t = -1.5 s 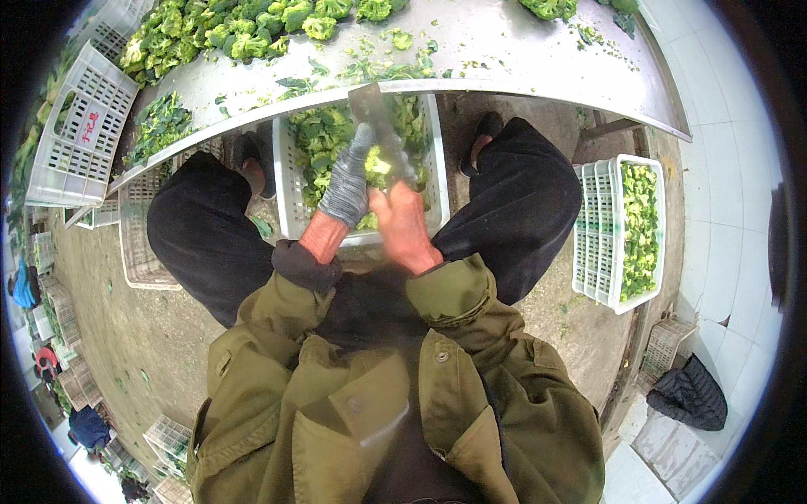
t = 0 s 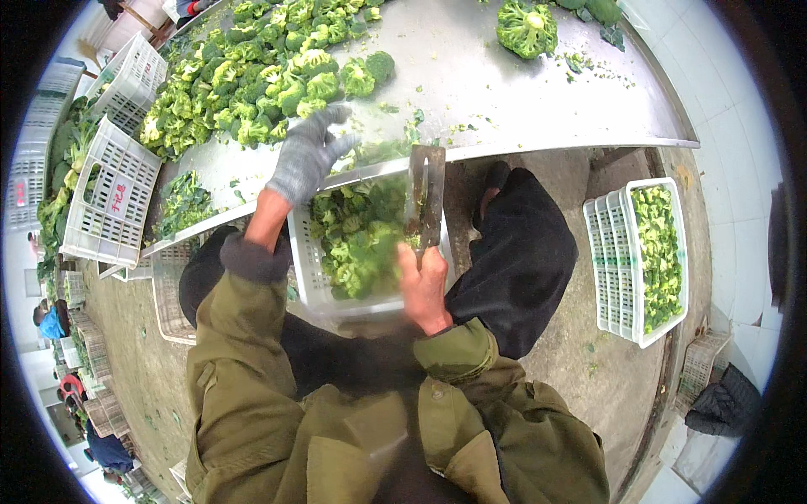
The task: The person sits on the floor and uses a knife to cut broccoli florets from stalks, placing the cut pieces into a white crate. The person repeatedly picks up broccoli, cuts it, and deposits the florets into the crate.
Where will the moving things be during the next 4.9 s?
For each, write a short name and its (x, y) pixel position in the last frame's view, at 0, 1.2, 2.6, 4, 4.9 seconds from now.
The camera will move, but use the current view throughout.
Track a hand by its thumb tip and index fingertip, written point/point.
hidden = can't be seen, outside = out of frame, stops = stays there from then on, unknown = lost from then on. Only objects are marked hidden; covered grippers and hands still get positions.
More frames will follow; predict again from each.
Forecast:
broad-bladed knife: (425, 199) (430, 185) (377, 211) (360, 229) (360, 232)
broccoli chunk with pale stem: (357, 79) (385, 230) (357, 235) (358, 255) (368, 263)
left hand: (355, 140)/(344, 118) (375, 243)/(374, 205) (338, 233)/(356, 212) (333, 226)/(360, 230) (345, 231)/(380, 229)
right hand: (402, 247)/(410, 265) (394, 235)/(402, 240) (382, 264)/(394, 262) (372, 280)/(383, 279) (372, 280)/(381, 276)

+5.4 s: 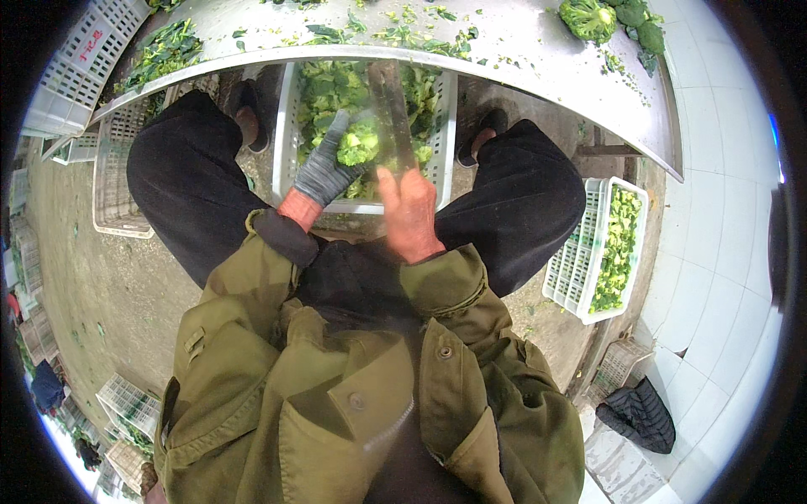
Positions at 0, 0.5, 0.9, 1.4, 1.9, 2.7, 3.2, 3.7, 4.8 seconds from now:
broad-bladed knife: (392, 116) (373, 119) (371, 119) (368, 119) (383, 115) (431, 118) (434, 135) (460, 158) (459, 154)
broccoli chunk with pale stem: (358, 144) (359, 153) (360, 156) (362, 164) (331, 101) hidden hidden hidden hidden
left hand: (345, 127)/(359, 113) (369, 146)/(372, 111) (368, 152)/(373, 123) (362, 143)/(372, 132) (302, 90)/(323, 85) (325, 11)/outside outside outside outside
right hand: (383, 171)/(388, 170) (380, 171)/(392, 165) (377, 172)/(388, 167) (374, 173)/(385, 168) (381, 166)/(392, 164) (397, 159)/(403, 180) (388, 176)/(387, 180) (425, 206)/(430, 212) (407, 184)/(412, 193)

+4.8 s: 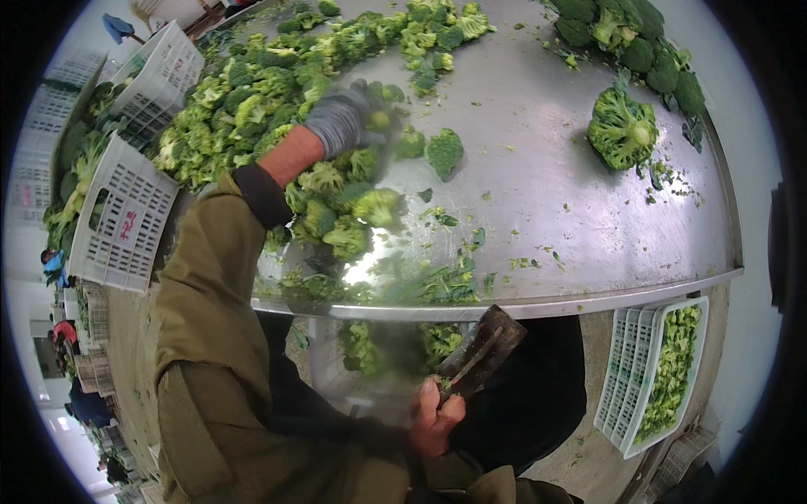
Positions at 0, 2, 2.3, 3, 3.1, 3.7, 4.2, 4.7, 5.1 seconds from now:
broad-bladed knife: (480, 352) (477, 351) (478, 356) (469, 352) (469, 351) (459, 358) (456, 360) (451, 348) (452, 348)
dark green broccoli chunk: (444, 152) (444, 152) (444, 152) (444, 152) (444, 152) (444, 152) (444, 152) (444, 152) (482, 165)
heap of broccoli pieces: (347, 157) (355, 206) (355, 206) (349, 203) (349, 201) (355, 195) (373, 209) (372, 224) (250, 396)
left hand: (379, 137)/(376, 103) (324, 130)/(315, 97) (330, 84)/(306, 57) (338, 125)/(330, 106) (339, 111)/(328, 86) (377, 101)/(372, 84) (454, 95)/(444, 73) (434, 146)/(430, 133) (475, 173)/(484, 143)
right hand: (425, 389)/(431, 395) (424, 386)/(426, 386) (428, 399)/(428, 393) (411, 393)/(420, 386) (411, 392)/(419, 388) (398, 399)/(405, 396) (397, 403)/(405, 398) (397, 399)/(401, 379) (403, 399)/(410, 378)

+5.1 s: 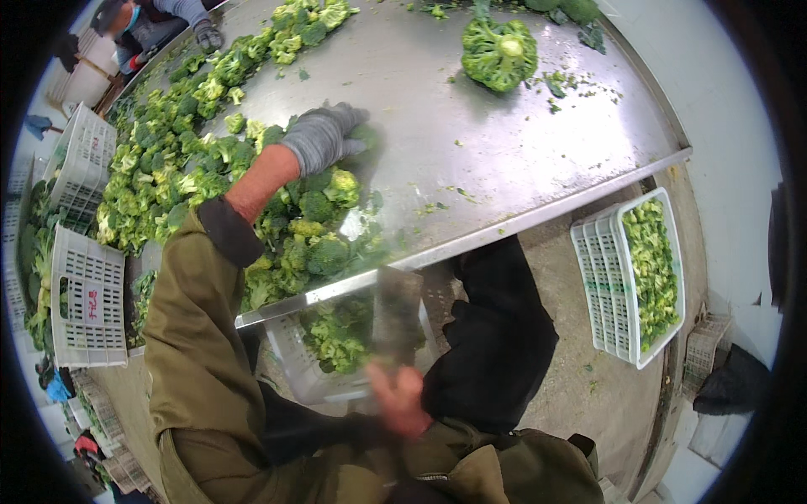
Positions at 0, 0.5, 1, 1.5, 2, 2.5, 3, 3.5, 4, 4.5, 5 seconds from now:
broad-bladed knife: (397, 316) (414, 304) (364, 324) (312, 359) (311, 348) (314, 338) (322, 341) (323, 336) (327, 327) (323, 332) (330, 338)
dark green broccoli chunk: (361, 136) (314, 119) (310, 289) (296, 345) (309, 332) (310, 334) (324, 337) (331, 330) (332, 336) (320, 334) (323, 336)
left hand: (362, 146)/(365, 116) (319, 131)/(315, 103) (282, 304)/(289, 279) (287, 354)/(287, 334) (301, 341)/(301, 321) (298, 340)/(305, 322) (292, 324)/(317, 305) (304, 316)/(323, 304) (307, 318)/(325, 313) (291, 319)/(316, 305) (303, 335)/(311, 313)
right hand: (370, 380)/(367, 357) (377, 364)/(381, 357) (358, 388)/(370, 383) (334, 402)/(345, 392) (335, 390)/(346, 382) (339, 379)/(351, 368) (342, 382)/(354, 376) (337, 375)/(350, 370) (337, 368)/(350, 361) (338, 372)/(349, 366) (350, 377)/(357, 370)

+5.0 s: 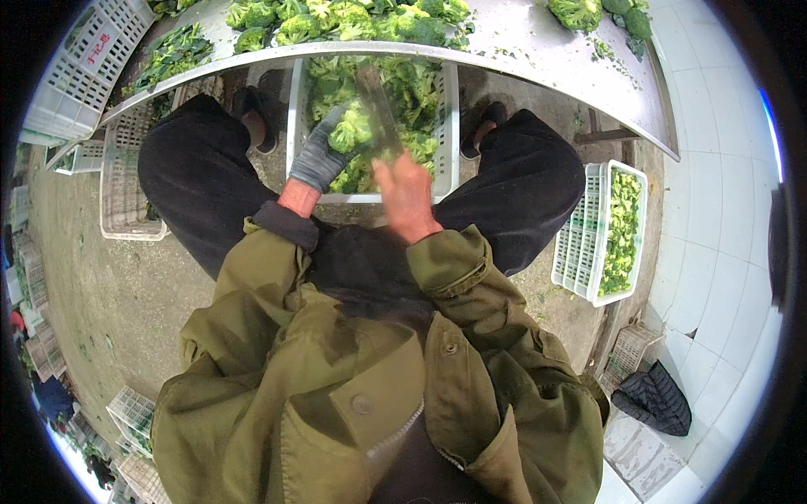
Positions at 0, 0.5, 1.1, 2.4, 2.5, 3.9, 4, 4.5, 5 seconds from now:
broad-bladed knife: (378, 113) (362, 118) (367, 122) (399, 121) (399, 121) (400, 128) (399, 128) (394, 125) (390, 124)
dark green broccoli chunk: (351, 130) (348, 137) (348, 139) (332, 135) (332, 135) hidden hidden hidden hidden
left hand: (333, 119)/(347, 105) (339, 108)/(364, 104) (343, 119)/(347, 108) (326, 116)/(332, 106) (327, 116)/(333, 106) (305, 100)/(303, 87) (307, 99)/(304, 90) (306, 35)/(299, 11) (269, 12)/(266, 8)
right hand: (380, 162)/(387, 160) (369, 168)/(383, 164) (365, 167)/(376, 165) (384, 163)/(391, 167) (385, 163)/(391, 167) (382, 165)/(389, 179) stops

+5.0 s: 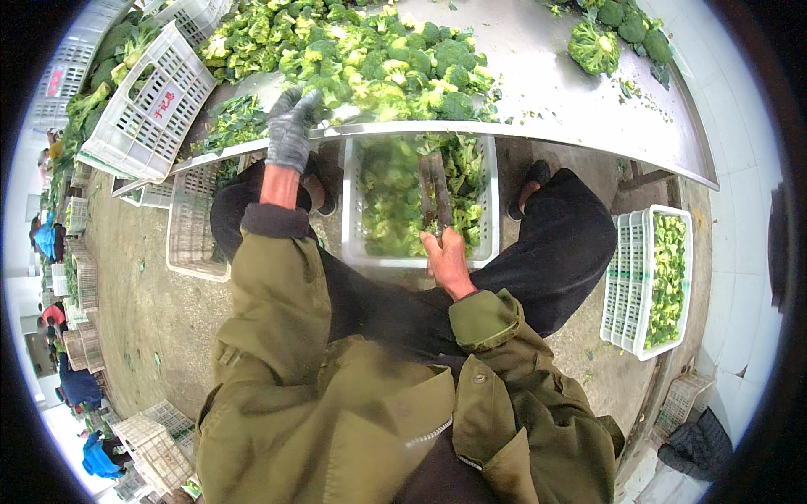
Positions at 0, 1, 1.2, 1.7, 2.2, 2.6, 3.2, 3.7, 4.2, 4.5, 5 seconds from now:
broad-bladed knife: (435, 193) (435, 159) (414, 175) (418, 184) (408, 188) (430, 187) (462, 183) (458, 185) (457, 186) (456, 184) (441, 161)
light green broccoli piece: hidden (403, 173) (401, 177) (405, 196) (400, 203) (390, 201) hidden hidden hidden hidden hidden
light green broccoli piece: hidden hidden hidden hidden hidden hidden hidden hidden (394, 102) (382, 87) (383, 104)
left hand: (316, 93)/(313, 88) (390, 179)/(393, 163) (396, 179)/(398, 161) (395, 179)/(403, 172) (394, 188)/(400, 184) (379, 187)/(394, 181) (370, 178)/(370, 174) (390, 104)/(379, 75) (374, 106)/(392, 81) (373, 91)/(372, 68) (366, 114)/(376, 99)
right hand: (424, 235)/(432, 243) (425, 220)/(436, 214) (421, 216)/(432, 215) (416, 233)/(427, 231) (413, 234)/(425, 235) (424, 233)/(431, 238) (443, 223)/(448, 235) (439, 224)/(446, 237) (437, 224)/(441, 236) (436, 224)/(441, 239) (428, 212)/(435, 224)

